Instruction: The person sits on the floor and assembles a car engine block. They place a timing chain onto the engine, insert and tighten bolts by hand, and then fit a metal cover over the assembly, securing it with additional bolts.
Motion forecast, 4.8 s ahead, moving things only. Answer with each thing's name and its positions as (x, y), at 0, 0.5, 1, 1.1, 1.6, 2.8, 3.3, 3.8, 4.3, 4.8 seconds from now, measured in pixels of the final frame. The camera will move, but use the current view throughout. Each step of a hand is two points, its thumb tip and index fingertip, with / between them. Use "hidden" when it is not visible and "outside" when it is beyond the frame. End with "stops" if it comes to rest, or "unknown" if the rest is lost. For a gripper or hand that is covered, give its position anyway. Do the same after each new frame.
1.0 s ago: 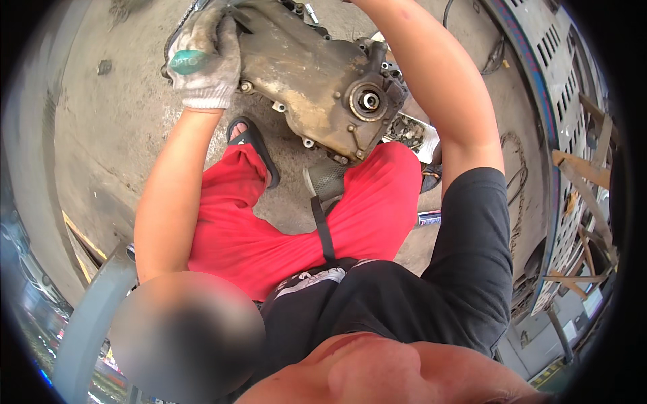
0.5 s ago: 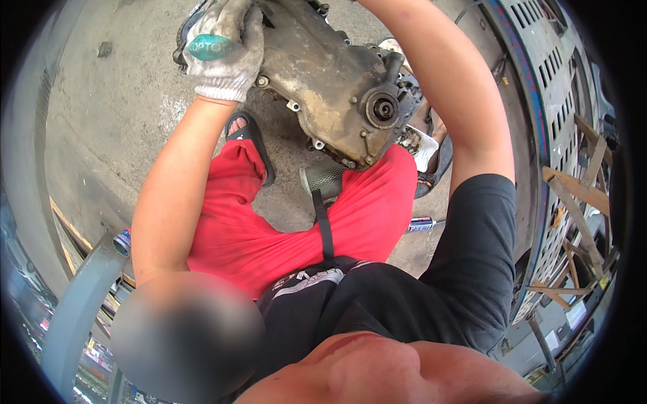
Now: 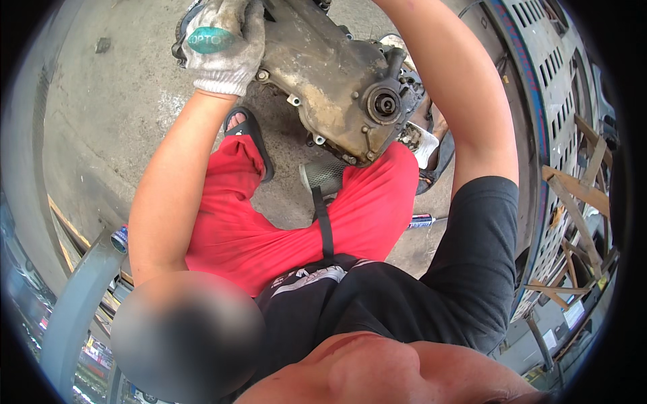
left hand: (249, 4)/outside (251, 3)/outside (250, 4)/outside (251, 3)/outside (254, 1)/outside outside outside (220, 1)/outside (247, 1)/outside (249, 5)/outside
right hand: outside outside outside outside outside (406, 140)/(410, 137) (401, 141)/(403, 137) (396, 136)/(395, 135) (397, 139)/(398, 136) (464, 63)/(452, 52)

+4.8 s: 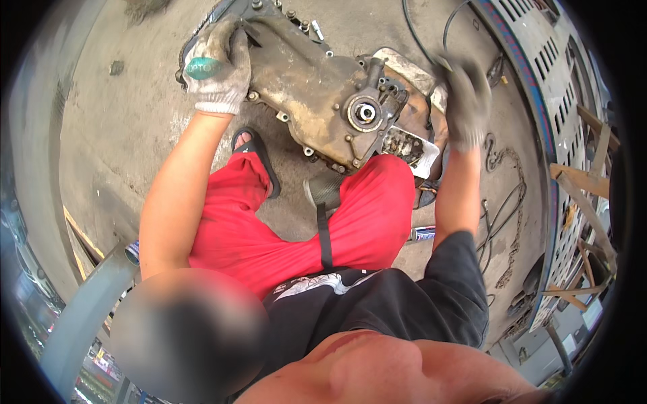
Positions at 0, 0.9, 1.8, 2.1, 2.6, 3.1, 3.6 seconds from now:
left hand: (240, 33)/(235, 20) (245, 35)/(242, 17) (341, 124)/(354, 86) (341, 124)/(353, 87) (337, 122)/(352, 85) (338, 123)/(353, 85) (343, 114)/(355, 84)
right hand: (445, 62)/(433, 54) outside outside outside outside (435, 9)/(434, 6) (401, 150)/(405, 144)

